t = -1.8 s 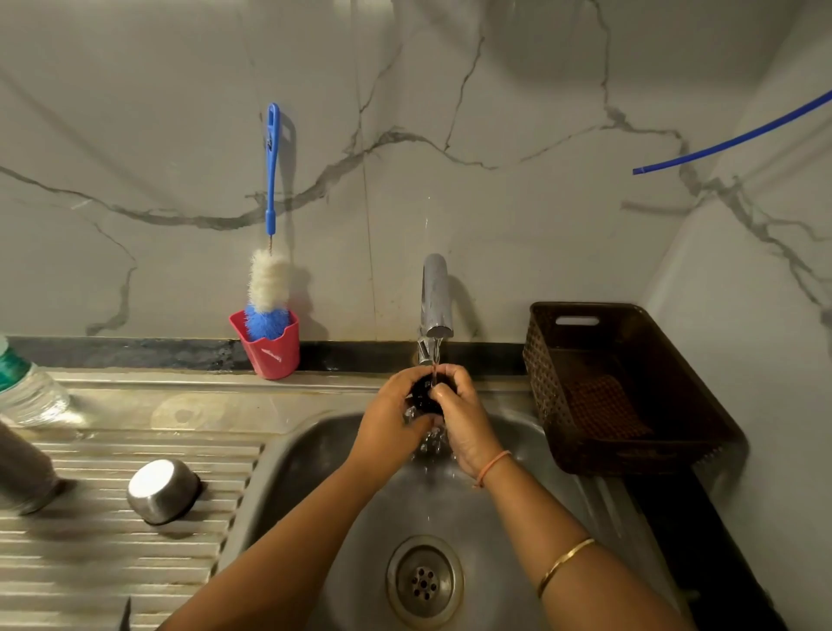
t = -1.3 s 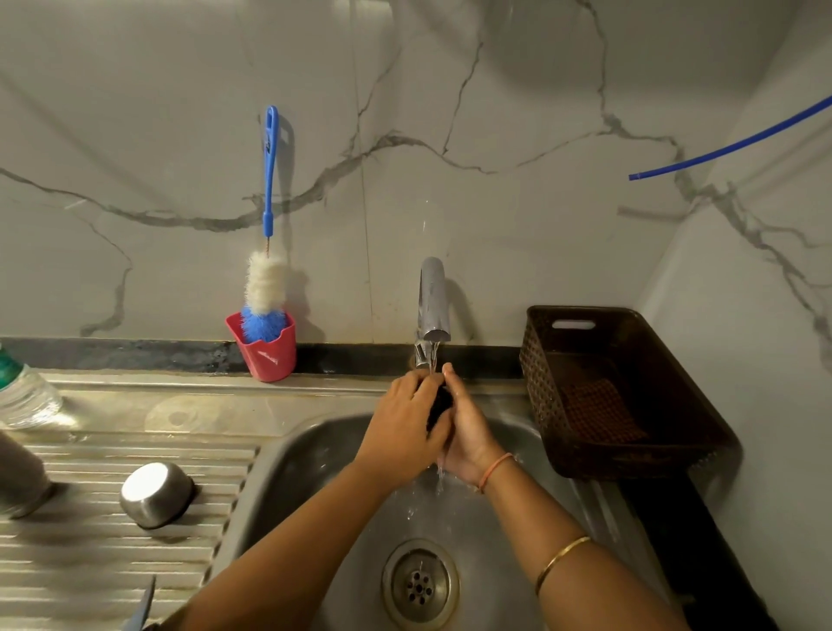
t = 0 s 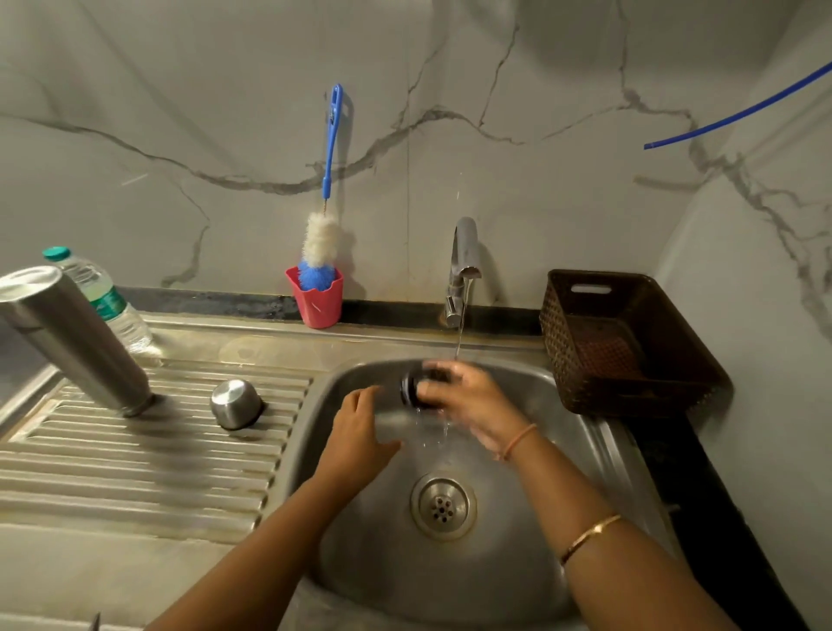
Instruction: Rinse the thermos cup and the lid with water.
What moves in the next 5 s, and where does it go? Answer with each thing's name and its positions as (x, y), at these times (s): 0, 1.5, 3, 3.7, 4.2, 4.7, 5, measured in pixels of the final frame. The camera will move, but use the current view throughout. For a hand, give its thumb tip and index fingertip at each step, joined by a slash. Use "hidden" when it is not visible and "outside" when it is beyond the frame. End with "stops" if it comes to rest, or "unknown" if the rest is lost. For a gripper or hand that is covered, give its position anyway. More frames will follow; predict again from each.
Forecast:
black thermos lid: (424, 389) (264, 436) (139, 430) stops
small steel thermos cup: (235, 403) (235, 403) (243, 393) (451, 357) (444, 330) (462, 350) (451, 341)
left hand: (405, 441)/(381, 384) (154, 496)/(140, 454) (252, 417)/(255, 366) (441, 337)/(464, 346) (438, 308)/(460, 329) (457, 320)/(468, 329) (438, 319)/(459, 326)
right hand: (420, 404)/(422, 379) (232, 455)/(263, 422) (345, 424)/(349, 406) (454, 330)/(442, 346) (435, 345)/(434, 350) (474, 305)/(464, 324) (440, 314)/(436, 324)

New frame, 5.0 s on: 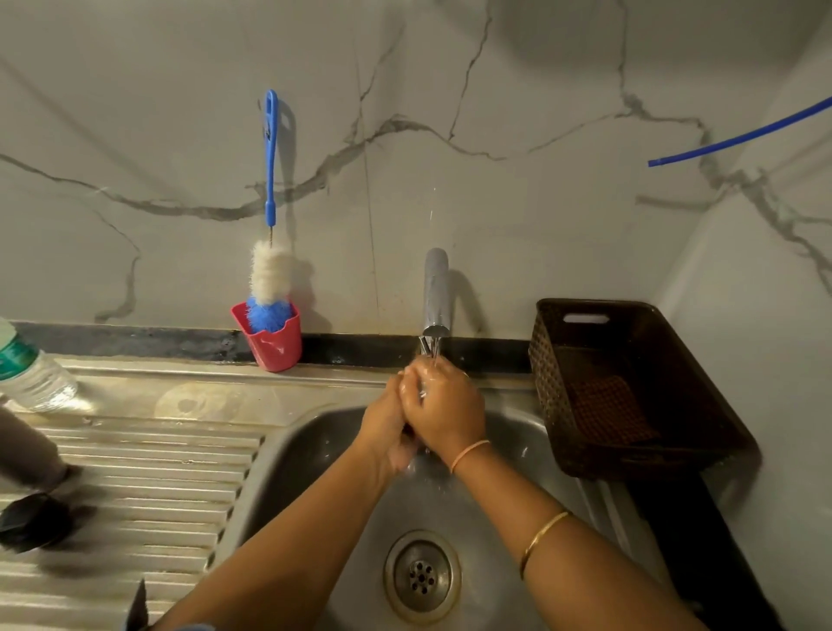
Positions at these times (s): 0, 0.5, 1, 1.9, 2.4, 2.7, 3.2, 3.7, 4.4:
small steel thermos cup: (422, 397) (428, 394) (428, 390) (432, 390) (432, 391) (450, 410) (434, 401) (418, 407) (408, 491)
left hand: (407, 371)/(432, 376) (429, 362)/(449, 369) (455, 385)/(417, 357) (459, 417)/(442, 372) (459, 400)/(430, 367) (462, 411)/(459, 387) (459, 408)/(428, 370) (450, 424)/(401, 349) (389, 545)/(355, 430)
right hand: (406, 370)/(404, 377) (426, 366)/(430, 374) (452, 370)/(419, 390) (409, 381)/(411, 411) (442, 369)/(425, 379) (454, 397)/(439, 403) (413, 334)/(418, 338) (424, 343)/(433, 334) (398, 465)/(410, 461)

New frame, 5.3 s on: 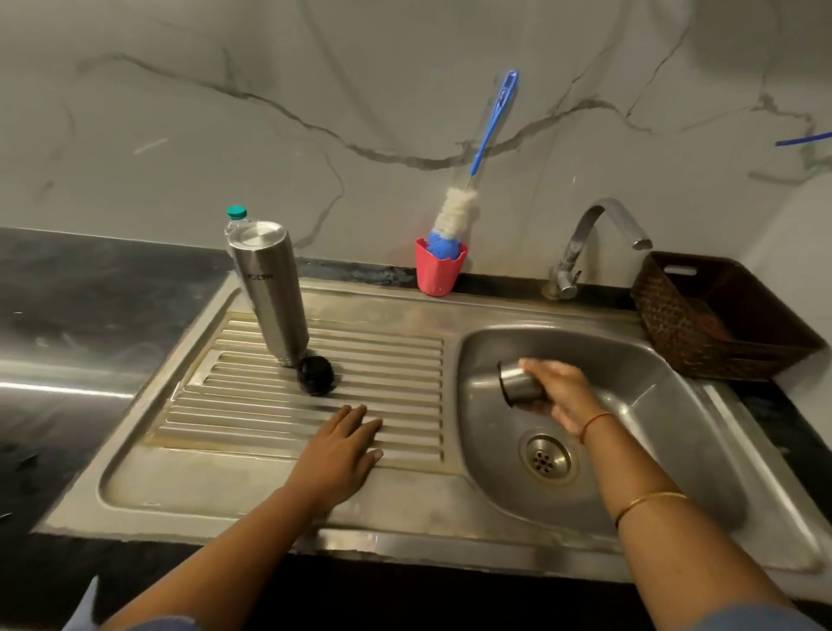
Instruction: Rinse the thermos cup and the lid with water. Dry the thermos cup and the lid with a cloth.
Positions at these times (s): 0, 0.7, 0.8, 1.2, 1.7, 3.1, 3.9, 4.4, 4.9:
small steel thermos cup: (521, 384) (378, 368) stops
red checkered cloth: (706, 321) (706, 321) (706, 321) (706, 321) (706, 321) (713, 320) (763, 299) (761, 286) (541, 399)
left hand: (378, 438)/(366, 440) (338, 455)/(337, 445) (337, 454)/(337, 446) (336, 462)/(336, 445) (413, 457)/(407, 435) (694, 314)/(687, 304) (722, 312)/(697, 292) (751, 337)/(730, 278) (476, 401)/(501, 396)
right hand: (517, 367)/(521, 373) (360, 366)/(378, 350) (349, 367)/(369, 348) (346, 363)/(374, 342) (461, 358)/(472, 351) (675, 324)/(676, 324) (797, 264)/(792, 271) (812, 234)/(802, 245) (578, 344)/(580, 352)

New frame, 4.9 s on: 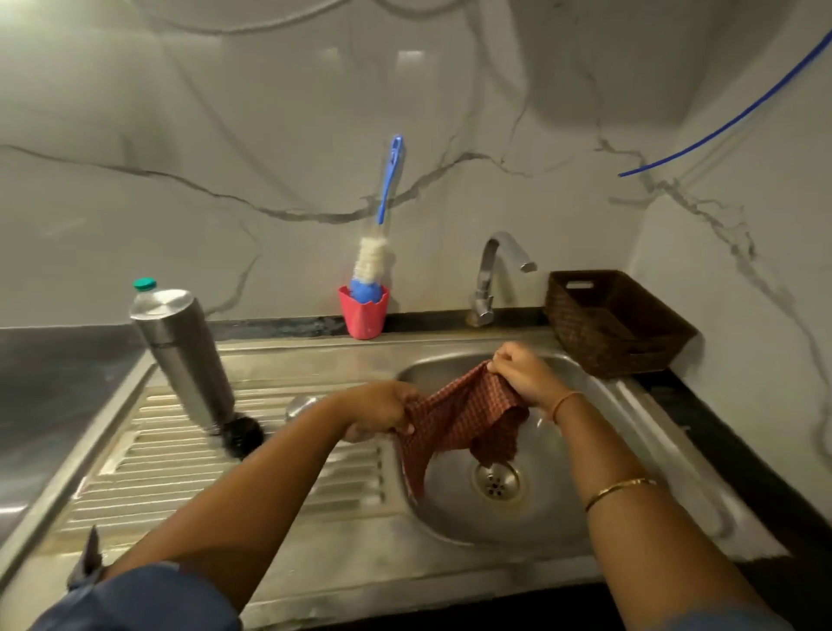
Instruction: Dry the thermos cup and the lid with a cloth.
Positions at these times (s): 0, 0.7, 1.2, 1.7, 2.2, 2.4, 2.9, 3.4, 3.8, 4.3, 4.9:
steel thermos bottle: (186, 360) (186, 360) (204, 359) (147, 394) (342, 380) (405, 336) (475, 316) (445, 316) (443, 293) (460, 295) (470, 283)
red checkered cloth: (462, 419) (301, 447) (310, 418) (302, 414) (437, 419) (498, 377) (578, 385) (546, 323) (530, 334) (528, 353) (527, 374)
left hand: (400, 432)/(426, 423) (266, 434)/(273, 409) (211, 386)/(161, 354) (169, 422)/(116, 413) (376, 389)/(336, 378) (446, 333)/(416, 338) (503, 302)/(494, 317) (489, 300)/(472, 326) (485, 299)/(471, 299) (508, 300)/(471, 307) (515, 304)/(480, 308)
right hand: (488, 362)/(491, 369) (359, 406)/(357, 429) (364, 381)/(364, 396) (355, 372)/(354, 390) (442, 378)/(441, 375) (473, 407)/(464, 387) (539, 355)/(546, 312) (508, 356)/(500, 331) (486, 360)/(514, 302) (488, 369)/(508, 326) (488, 365)/(495, 332)

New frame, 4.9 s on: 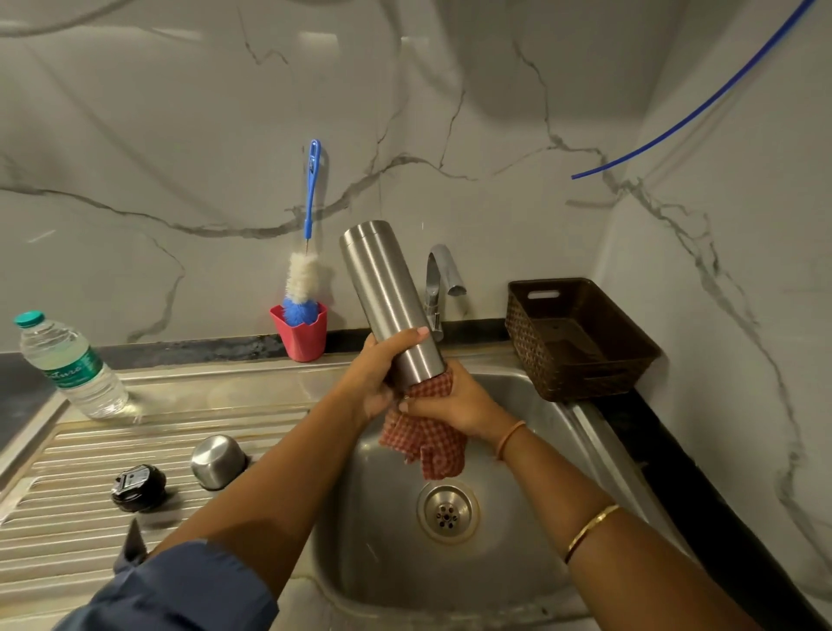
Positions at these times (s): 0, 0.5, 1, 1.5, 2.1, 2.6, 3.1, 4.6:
steel thermos bottle: (394, 308) (380, 311) (374, 328) (383, 344) (384, 356) (364, 396) (412, 379) (402, 393)
red checkered cloth: (426, 431) (448, 420) (444, 412) (449, 414) (408, 357) (392, 389) (430, 373) (380, 362)
left hand: (431, 338)/(404, 336) (417, 324)/(410, 328) (410, 324)/(418, 346) (401, 333)/(409, 356) (359, 332)/(403, 361) (347, 351)/(382, 401) (365, 370)/(358, 367) (375, 318)/(369, 331)
right hand: (395, 412)/(417, 366) (413, 402)/(417, 363) (419, 354)/(431, 355) (458, 333)/(439, 353) (385, 362)/(379, 307) (350, 480)/(336, 355) (389, 421)/(395, 338) (351, 384)/(386, 292)

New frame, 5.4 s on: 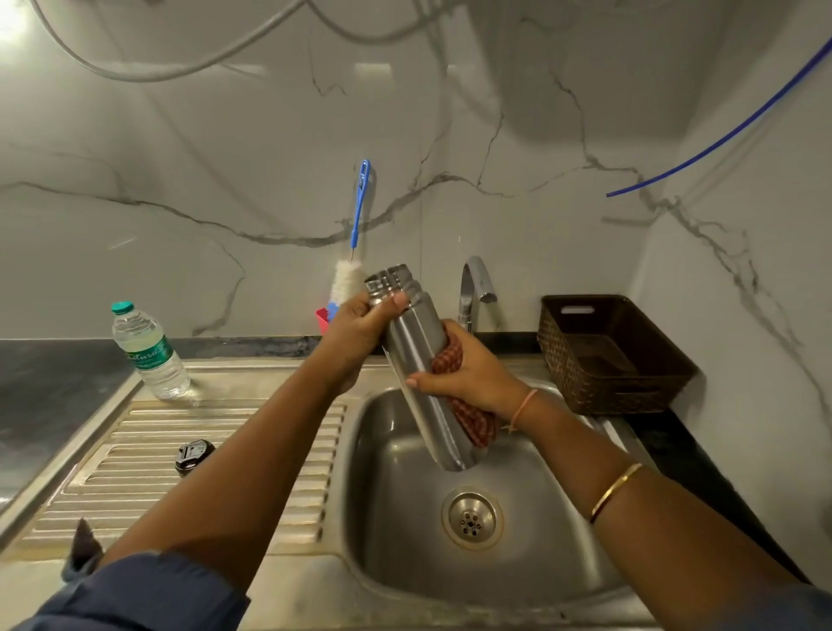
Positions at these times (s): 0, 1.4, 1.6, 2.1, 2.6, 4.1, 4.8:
steel thermos bottle: (424, 368) (436, 361) (436, 361) (439, 365) (412, 371) (417, 359) (387, 383)
red checkered cloth: (463, 388) (426, 356) (489, 386) (494, 387) (484, 387) (473, 413) (486, 445)
left hand: (414, 290)/(409, 293) (416, 303)/(415, 307) (400, 294)/(399, 300) (396, 293)/(401, 305) (357, 349)/(381, 377) (440, 353)/(416, 352) (408, 369)/(365, 358)
right hand: (406, 381)/(417, 330) (402, 373)/(424, 276) (435, 391)/(426, 326) (437, 383)/(424, 346) (437, 385)/(468, 332) (441, 416)/(460, 352) (471, 443)/(475, 415)

